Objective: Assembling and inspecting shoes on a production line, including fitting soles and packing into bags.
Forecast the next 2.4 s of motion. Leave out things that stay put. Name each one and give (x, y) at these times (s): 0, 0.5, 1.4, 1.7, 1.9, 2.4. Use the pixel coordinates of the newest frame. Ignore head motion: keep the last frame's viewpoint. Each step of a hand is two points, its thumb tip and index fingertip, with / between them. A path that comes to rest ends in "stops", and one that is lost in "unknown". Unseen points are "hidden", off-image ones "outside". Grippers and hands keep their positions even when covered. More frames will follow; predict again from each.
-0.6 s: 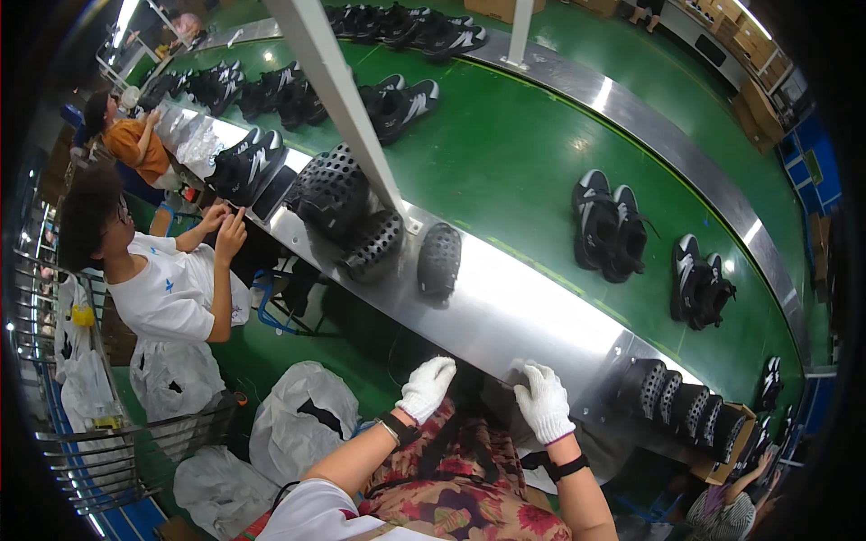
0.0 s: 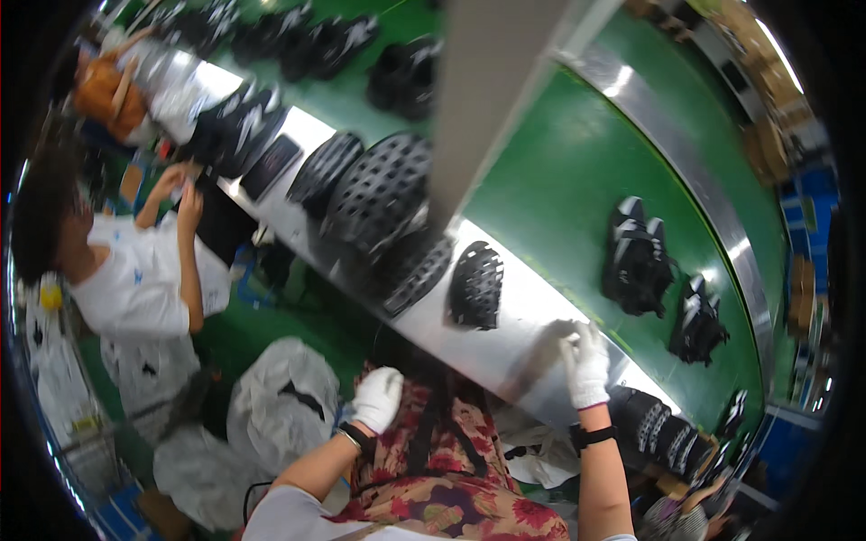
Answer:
blue metal stool with cardboard seat: hidden (370, 470) (393, 445) (395, 447) (392, 454) hidden
left hand: (396, 377)/(394, 373) (359, 450)/(353, 443) (423, 432)/(424, 431) (430, 424)/(432, 421) (405, 415)/(405, 414) (347, 436)/(353, 436)
right hand: (561, 347)/(578, 325) (590, 344)/(611, 318) (602, 330)/(616, 315) (599, 328)/(606, 315) (582, 334)/(591, 323) (401, 356)/(391, 334)

